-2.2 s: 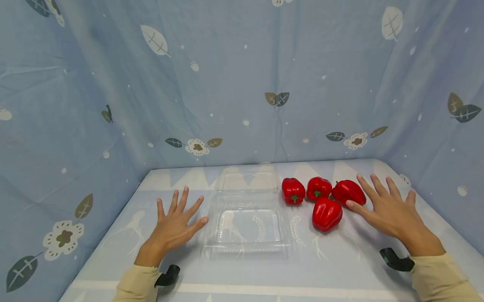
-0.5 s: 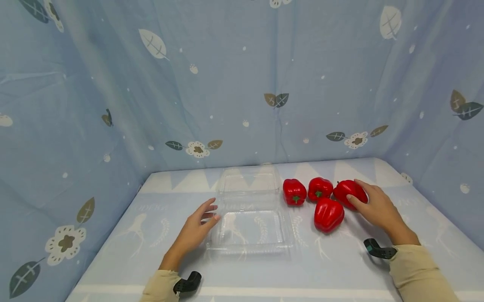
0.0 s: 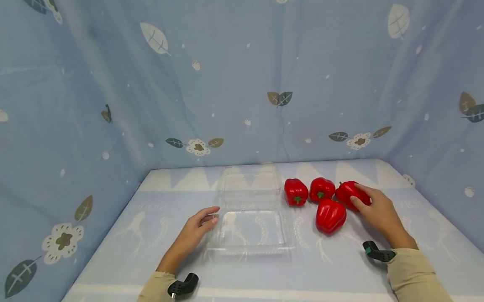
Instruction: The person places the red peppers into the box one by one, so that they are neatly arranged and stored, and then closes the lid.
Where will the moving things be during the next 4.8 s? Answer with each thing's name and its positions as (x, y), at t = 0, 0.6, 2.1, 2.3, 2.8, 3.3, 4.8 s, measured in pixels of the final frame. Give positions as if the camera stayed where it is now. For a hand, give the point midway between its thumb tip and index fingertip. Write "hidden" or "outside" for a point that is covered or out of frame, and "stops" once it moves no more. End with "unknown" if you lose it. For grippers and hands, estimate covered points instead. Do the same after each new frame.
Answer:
right hand: (351, 192) (352, 193) (357, 189) (357, 188) (360, 186) (360, 182) (360, 174)

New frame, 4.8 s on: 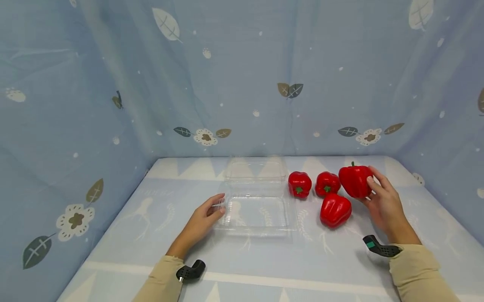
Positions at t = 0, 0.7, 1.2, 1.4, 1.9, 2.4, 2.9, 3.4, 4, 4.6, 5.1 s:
red bell pepper: (356, 181) (340, 175) (324, 174) (316, 175) (300, 177) (288, 179) (275, 180) (266, 181) (258, 185) (249, 191) (245, 194)
right hand: (368, 170) (348, 167) (331, 165) (322, 166) (303, 167) (290, 172) (276, 174) (267, 176) (256, 179) (247, 187) (242, 190)

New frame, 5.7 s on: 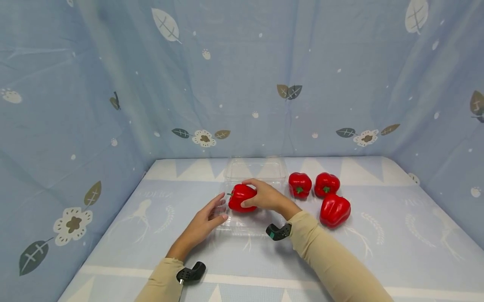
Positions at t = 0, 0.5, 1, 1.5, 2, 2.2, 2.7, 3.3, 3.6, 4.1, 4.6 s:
right hand: (239, 194) (241, 192) (239, 194) (237, 191) (238, 193) (238, 194) (248, 190) (272, 188) (290, 185) (322, 187) (338, 186)

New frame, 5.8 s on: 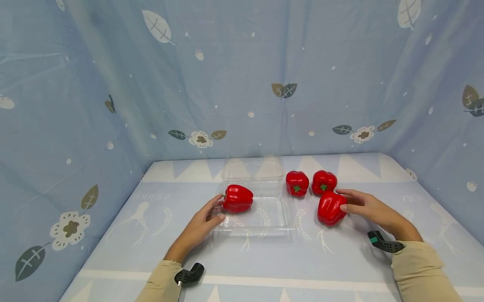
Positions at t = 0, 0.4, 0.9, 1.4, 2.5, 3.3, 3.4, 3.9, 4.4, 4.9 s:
red bell pepper: (332, 208) (332, 208) (330, 208) (331, 203) (334, 200) (333, 200) (333, 200) (331, 198) (325, 197) (318, 196)
right hand: (338, 199) (336, 199) (334, 199) (335, 195) (336, 189) (333, 189) (333, 189) (331, 189) (324, 189) (317, 187)

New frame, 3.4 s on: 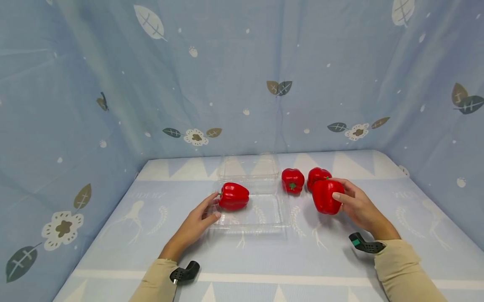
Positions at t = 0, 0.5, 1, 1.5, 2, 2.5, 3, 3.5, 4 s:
red bell pepper: (327, 197) (325, 196) (319, 195) (312, 193) (306, 187) (304, 187) (298, 187) (290, 183) (282, 179)
right hand: (328, 187) (325, 186) (319, 186) (312, 184) (305, 175) (302, 177) (296, 177) (287, 175) (279, 174)

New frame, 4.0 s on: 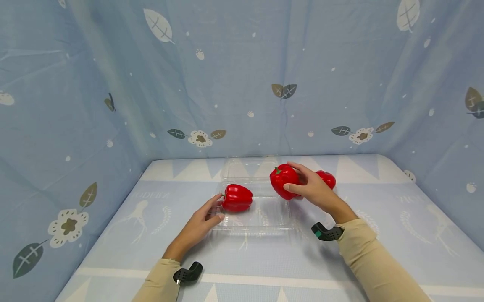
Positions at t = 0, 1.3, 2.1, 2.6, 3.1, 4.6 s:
red bell pepper: (286, 181) (272, 189) (270, 192) stops
right hand: (283, 176) (266, 184) (262, 191) (261, 193) (261, 195) (272, 184)

